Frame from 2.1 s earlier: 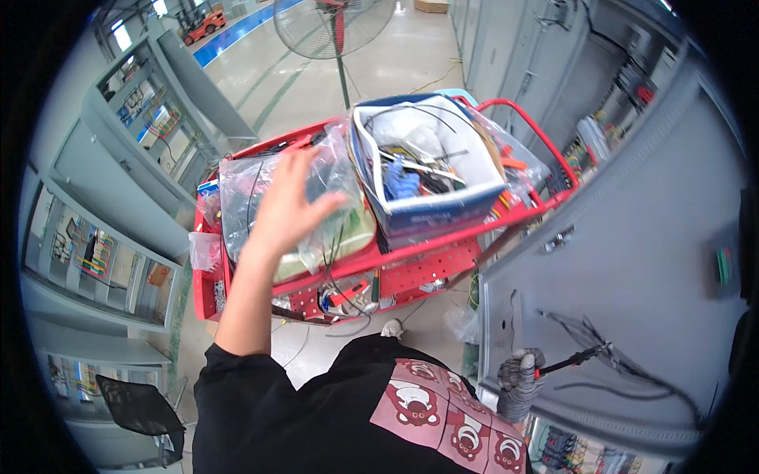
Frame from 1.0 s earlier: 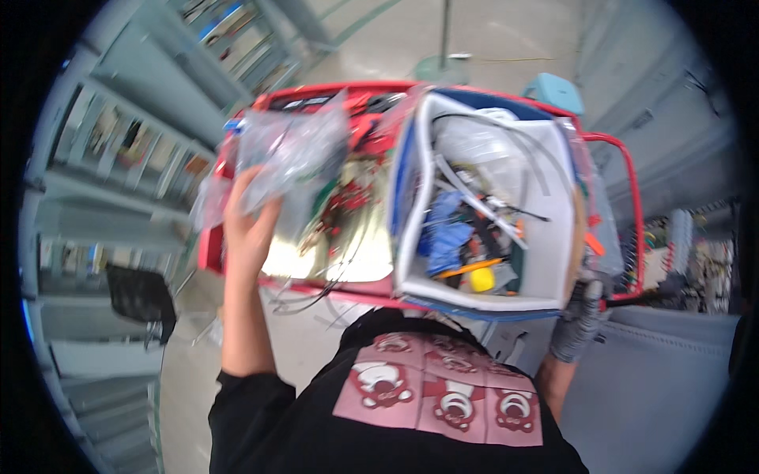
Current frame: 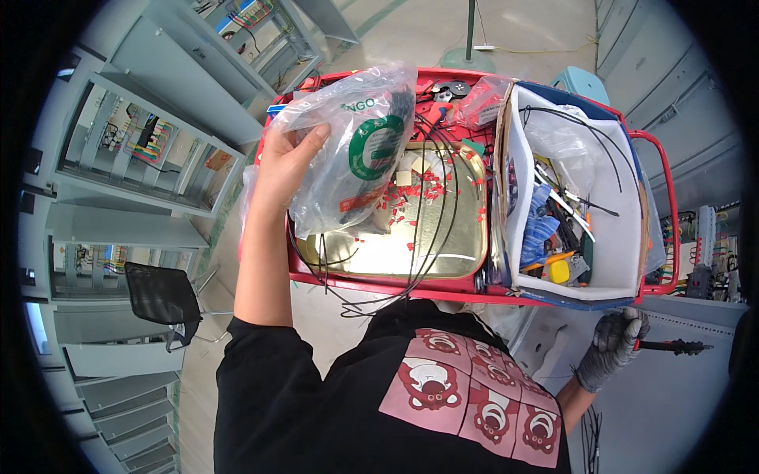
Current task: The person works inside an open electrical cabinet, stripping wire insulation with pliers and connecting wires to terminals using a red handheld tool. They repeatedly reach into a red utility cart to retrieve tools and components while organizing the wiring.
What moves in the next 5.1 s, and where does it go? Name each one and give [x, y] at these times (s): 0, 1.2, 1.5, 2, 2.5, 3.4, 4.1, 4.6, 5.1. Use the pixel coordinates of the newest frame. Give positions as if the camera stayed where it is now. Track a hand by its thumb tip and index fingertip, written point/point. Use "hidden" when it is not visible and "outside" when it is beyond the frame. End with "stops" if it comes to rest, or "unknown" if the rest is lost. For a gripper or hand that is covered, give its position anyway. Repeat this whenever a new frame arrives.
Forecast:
clear plastic bag with green logo: [353, 145] [355, 162] [321, 156] [311, 164] [297, 147] [251, 122] [329, 221] [329, 221] [294, 205]
black crimping pliers with red handles: [666, 346] [596, 411] [558, 404] [386, 207] [301, 209] [438, 370] [466, 399] [482, 393] [495, 373]
clear plastic bag of dark parts: [315, 126] [315, 126] [315, 126] [315, 126] [315, 126] [315, 126] [315, 126] [340, 117] [330, 170]
left hand: [327, 128]/[323, 106] [313, 126]/[313, 103] [268, 147]/[262, 130] [268, 164]/[258, 136] [242, 139]/[244, 123] [199, 126]/[195, 108] [408, 187]/[418, 178] [392, 179]/[408, 172] [332, 128]/[326, 132]
right hand: [637, 323]/[627, 311] [560, 397]/[549, 392] [499, 400]/[494, 379] [342, 253]/[368, 217] [296, 262]/[302, 221] [366, 315]/[366, 296] [407, 350]/[408, 332] [431, 351]/[431, 329] [441, 337]/[437, 320]

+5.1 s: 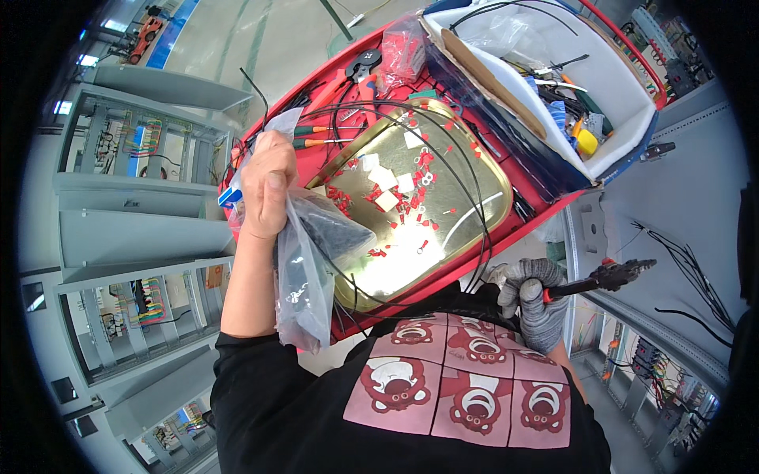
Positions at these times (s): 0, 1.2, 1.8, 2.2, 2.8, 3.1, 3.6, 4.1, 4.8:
clear plastic bag with green logo: [302, 270] [320, 241] stops
black crimping pliers with red handles: [595, 281] [560, 268] [485, 295] [538, 351] [531, 375] [437, 389] [370, 355] [422, 158] hidden
clear plastic bag of dark parts: [311, 213] [291, 159] [291, 159] [291, 159] [291, 159] [291, 159] [291, 159] [291, 159] hidden
left hand: [282, 172]/[281, 181] [303, 172]/[299, 160] [313, 310]/[318, 307] unknown
right hand: [527, 287]/[509, 272] [504, 287]/[494, 277] [472, 337]/[465, 312] [517, 388]/[512, 371] [508, 410]/[506, 397] [436, 419]/[436, 407] [372, 379]/[373, 359] [426, 180]/[438, 152] [537, 394]/[538, 392]

